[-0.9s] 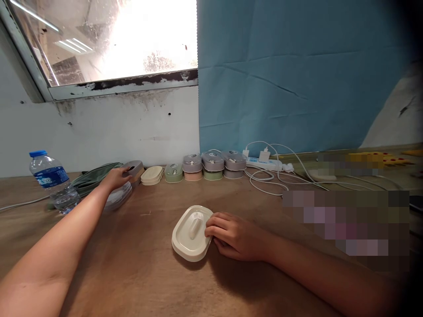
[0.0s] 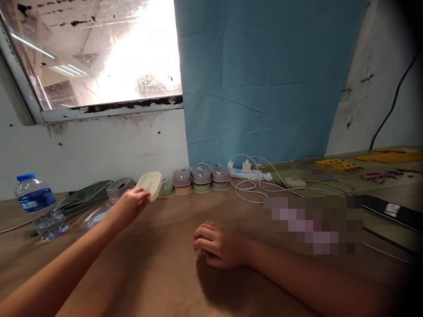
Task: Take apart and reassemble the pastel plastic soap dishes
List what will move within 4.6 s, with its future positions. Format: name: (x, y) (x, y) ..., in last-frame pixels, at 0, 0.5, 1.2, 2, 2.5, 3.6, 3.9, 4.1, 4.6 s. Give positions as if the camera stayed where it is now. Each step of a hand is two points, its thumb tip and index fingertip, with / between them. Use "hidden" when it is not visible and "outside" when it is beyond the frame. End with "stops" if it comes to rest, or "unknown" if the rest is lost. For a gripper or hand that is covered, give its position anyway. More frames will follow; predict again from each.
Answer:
cream soap dish base: (149, 186) (146, 188) (141, 189) stops
clear plastic soap dish lid: (166, 184) (166, 184) (164, 186) (173, 215) (178, 227) (138, 195) (95, 201) (102, 213) (102, 212)
green slotted soap dish insert: (166, 189) (166, 189) (164, 190) (171, 224) (176, 241) stops
left hand: (151, 200)/(153, 201) (145, 192)/(145, 193) (163, 207)/(166, 198) (167, 240)/(171, 221) (170, 247)/(162, 237) (132, 213)/(136, 213) (97, 213)/(99, 213) (99, 220)/(100, 222) (110, 211)/(110, 205)
right hand: (206, 252)/(197, 252) (204, 254)/(198, 254) (205, 252)/(197, 254) (204, 251)/(195, 252) (202, 262)/(196, 261) (204, 252)/(190, 251) stops

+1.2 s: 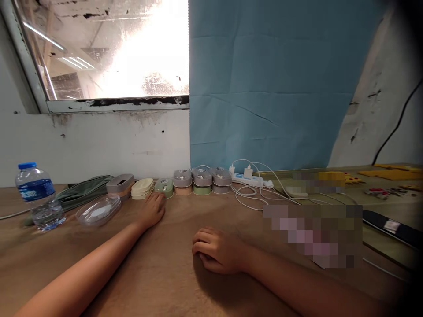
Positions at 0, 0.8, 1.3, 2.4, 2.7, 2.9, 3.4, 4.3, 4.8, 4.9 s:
clear plastic soap dish lid: (164, 185) (173, 216) (178, 228) (139, 192) (95, 195) (101, 208) (101, 207) (96, 209) stops
green slotted soap dish insert: (165, 189) (171, 225) (174, 243) (174, 243) (174, 244) (173, 244) (174, 243) (169, 226) (138, 196) (126, 190)
left hand: (162, 206)/(165, 197) (164, 240)/(170, 221) (168, 248)/(161, 237) (131, 210)/(135, 210) (96, 208)/(97, 208) (97, 215)/(97, 216) (109, 207)/(109, 201) (164, 237)/(171, 223) (142, 217)/(148, 204) (133, 210)/(138, 198)
right hand: (203, 256)/(195, 258) (202, 255)/(192, 255) (200, 266)/(194, 264) (203, 255)/(188, 254) stops

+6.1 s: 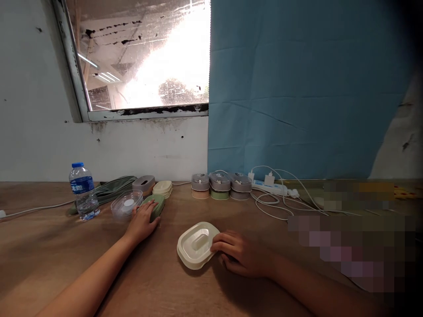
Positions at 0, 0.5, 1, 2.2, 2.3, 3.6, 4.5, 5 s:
cream soap dish base: (198, 245) (202, 234) (169, 176) (162, 185) stops
clear plastic soap dish lid: (200, 178) (200, 178) (200, 178) (202, 178) (201, 178) (180, 215) (179, 202) (129, 199)
grey slotted soap dish insert: (200, 183) (200, 183) (200, 183) (202, 183) (201, 184) (197, 241) (202, 241) (203, 241)
left hand: (159, 216)/(159, 204) (198, 257)/(202, 254) (169, 185)/(170, 184) (207, 187)/(197, 177) (205, 188)/(197, 178) (177, 217)/(175, 225) (173, 219)/(181, 216) (128, 204)/(132, 200)
right hand: (225, 256)/(212, 253) (227, 249)/(213, 233) (225, 254)/(221, 256) (225, 255)/(220, 256) (225, 255)/(220, 256) (226, 253)/(210, 244) (226, 251)/(213, 247) (226, 251)/(213, 248)

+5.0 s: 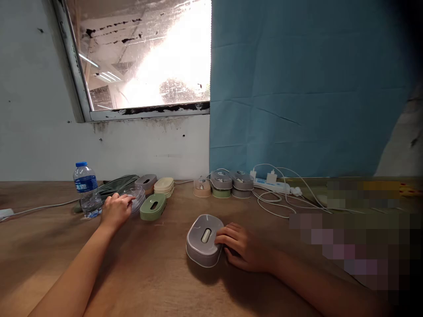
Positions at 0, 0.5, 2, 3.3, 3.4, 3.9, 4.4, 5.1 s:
grey slotted soap dish insert: (205, 239) (204, 239) (205, 235) (197, 227) (194, 220) (153, 195) (155, 200) (154, 201)
left hand: (131, 202)/(135, 198) (139, 209)/(125, 192) (154, 215)/(163, 211) (190, 246)/(197, 231) (186, 235)/(192, 223) (151, 207)/(156, 202) (149, 209)/(153, 204) (148, 210)/(152, 206)

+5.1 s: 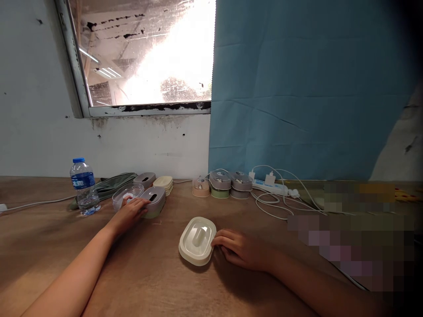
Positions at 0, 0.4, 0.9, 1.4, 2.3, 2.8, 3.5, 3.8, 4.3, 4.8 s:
cream soap dish base: (197, 240) (197, 240) (198, 240) (197, 241) (197, 241) (197, 241) (199, 240) (188, 200) (166, 179) (169, 181)
left hand: (146, 208)/(150, 204) (146, 213)/(151, 204) (148, 213)/(153, 205) (148, 212)/(153, 204) (148, 212)/(153, 206) (145, 212)/(151, 205) (198, 267)/(206, 260) (183, 215)/(187, 214) (161, 182)/(164, 182) (172, 180)/(172, 176)
right hand: (224, 248)/(210, 248) (225, 249)/(211, 247) (225, 249)/(211, 248) (225, 250)/(211, 247) (225, 249)/(211, 248) (225, 249)/(211, 247) (225, 249)/(211, 247) (228, 248)/(221, 248) (226, 249)/(219, 251) (226, 248)/(218, 249)

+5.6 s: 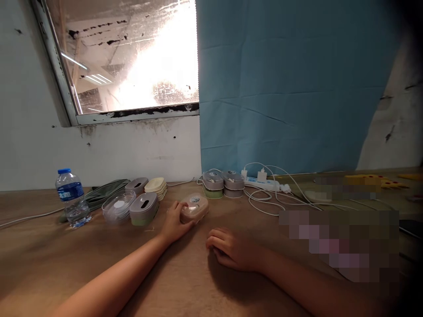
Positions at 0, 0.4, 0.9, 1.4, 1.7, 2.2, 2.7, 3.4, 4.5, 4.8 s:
clear plastic soap dish lid: (194, 203) (192, 225) (179, 215) (175, 213) (175, 214) (167, 210) stops
pink slotted soap dish insert: (195, 210) (193, 237) (194, 237) (194, 238) (194, 238) (195, 236) (194, 234) (189, 220) (141, 199) (142, 200)
left hand: (194, 221)/(190, 208) (188, 246)/(182, 224) (172, 215)/(171, 213) (174, 223)/(178, 216) (172, 226)/(178, 222) (167, 220)/(170, 222) (173, 227)/(176, 216) (184, 232)/(187, 221) (141, 209)/(147, 202) (142, 210)/(147, 203)

